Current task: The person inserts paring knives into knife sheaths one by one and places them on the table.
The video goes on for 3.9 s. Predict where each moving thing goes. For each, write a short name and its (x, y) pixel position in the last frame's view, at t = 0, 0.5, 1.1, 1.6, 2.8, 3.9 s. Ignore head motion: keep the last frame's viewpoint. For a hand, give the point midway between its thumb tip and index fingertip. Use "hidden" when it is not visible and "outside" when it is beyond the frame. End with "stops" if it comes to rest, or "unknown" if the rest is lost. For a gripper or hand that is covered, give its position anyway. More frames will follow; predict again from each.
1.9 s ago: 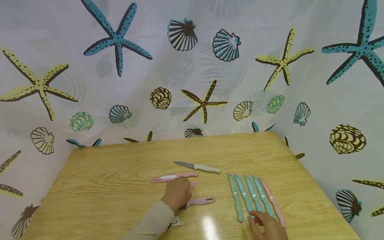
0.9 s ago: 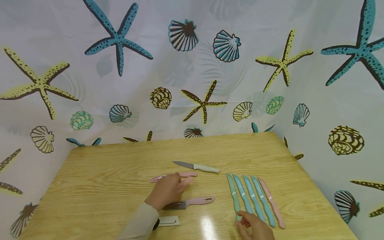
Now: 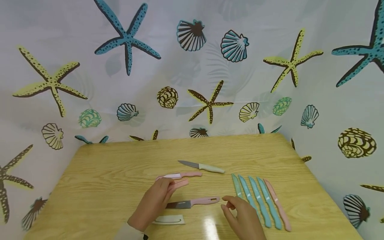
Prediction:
narrow pink knife sheath: (178, 185) (175, 190) (162, 201) (161, 203) (161, 206) (162, 207)
left hand: (178, 183) (173, 188) (161, 199) (161, 201) (161, 204) (162, 205)
right hand: (221, 199) (214, 194) (205, 186) (197, 178) (186, 173) (190, 178)

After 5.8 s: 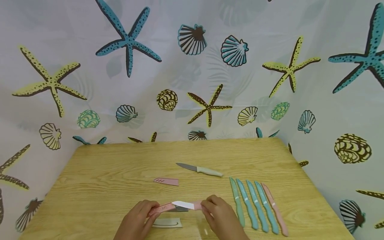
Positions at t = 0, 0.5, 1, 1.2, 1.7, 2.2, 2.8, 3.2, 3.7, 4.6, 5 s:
narrow pink knife sheath: (163, 209) (164, 210) (164, 211) (164, 211) (165, 213) (169, 213) (171, 211) (170, 212) (174, 213) (177, 203) (236, 178)
pink knife with white blade: (196, 206) (197, 211) (197, 211) (196, 211) (193, 212) (190, 212) (190, 211) (190, 212) (188, 213) (191, 204) (247, 189)
left hand: (163, 206) (164, 206) (165, 206) (165, 207) (167, 207) (170, 208) (171, 207) (171, 207) (174, 208) (176, 199) (170, 189)
right hand: (202, 203) (203, 206) (203, 207) (202, 207) (199, 208) (197, 209) (198, 208) (197, 209) (196, 209) (210, 204) (251, 195)

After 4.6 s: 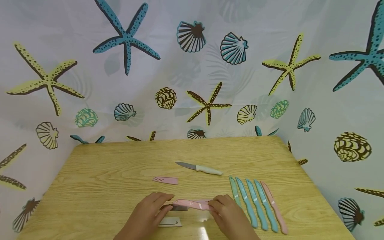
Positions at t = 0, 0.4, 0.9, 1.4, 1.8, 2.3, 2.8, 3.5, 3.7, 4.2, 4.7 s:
narrow pink knife sheath: (176, 203) (235, 177) (276, 186) (275, 190) stops
pink knife with white blade: (191, 204) (247, 188) (285, 199) (283, 203) stops
wide pink slotted sheath: (166, 180) (166, 180) (166, 180) (172, 180) (172, 180) (172, 181) (171, 182) (169, 184) (166, 183) (163, 183) (161, 191)
left hand: (176, 198) (169, 188) (170, 181) (172, 176) (171, 177) (169, 178) (167, 180) (167, 183) (166, 182) (163, 182) (161, 190)
right hand: (210, 204) (251, 194) (284, 202) (283, 208) (282, 209) (283, 211) (282, 211) (284, 204) (283, 200) (269, 195) (249, 193)

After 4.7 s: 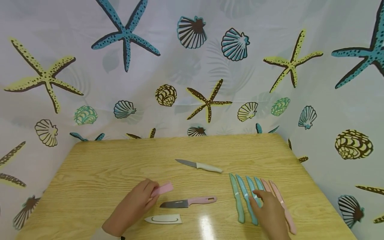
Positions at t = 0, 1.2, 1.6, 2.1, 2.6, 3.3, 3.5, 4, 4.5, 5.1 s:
wide pink slotted sheath: (162, 189) (166, 204) (166, 208) (167, 209) (166, 208) (166, 202) stops
pink-handled knife with broad grey blade: (189, 202) (189, 202) (188, 203) (189, 203) (190, 203) (197, 202) (202, 200) (207, 201) (205, 206) (203, 208)
left hand: (162, 188) (167, 201) (166, 206) (166, 206) (165, 204) (166, 198) (165, 196) stops
right hand: (249, 191) (199, 199) (197, 198) (197, 198) (199, 199) (208, 201) (210, 200) (214, 201) (213, 205) (211, 208)

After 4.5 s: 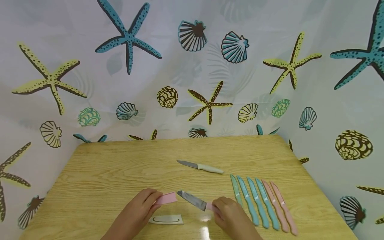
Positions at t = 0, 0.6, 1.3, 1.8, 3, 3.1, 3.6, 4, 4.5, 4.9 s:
wide pink slotted sheath: (166, 199) (166, 200) (167, 199) (167, 201) (175, 206) (178, 207) (181, 207) stops
pink-handled knife with broad grey blade: (206, 206) (204, 209) (204, 211) (204, 209) (200, 210) (199, 209) (197, 208) stops
left hand: (165, 195) (165, 196) (165, 195) (165, 196) (175, 200) (176, 200) (178, 200) (180, 200) (180, 201) (178, 197)
right hand: (214, 205) (212, 208) (211, 213) (213, 210) (208, 206) (207, 206) (206, 206) stops

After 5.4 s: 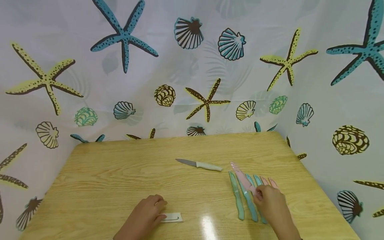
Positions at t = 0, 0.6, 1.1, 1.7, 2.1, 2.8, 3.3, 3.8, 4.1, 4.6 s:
wide pink slotted sheath: (239, 175) (284, 188) stops
pink-handled knife with broad grey blade: (250, 187) (292, 202) stops
white knife sheath: (171, 217) (171, 217) (172, 216) (173, 217) (174, 216) (173, 210) (167, 198) (169, 202) (169, 206) (171, 209)
left hand: (169, 207) (169, 214) (169, 216) (168, 216) (169, 214) (169, 208) (167, 196) (168, 200) (169, 203) (170, 205)
right hand: (253, 192) (290, 206) (296, 210) (291, 200) (288, 198) (279, 197) (257, 192) (229, 172) (213, 165) (207, 164)

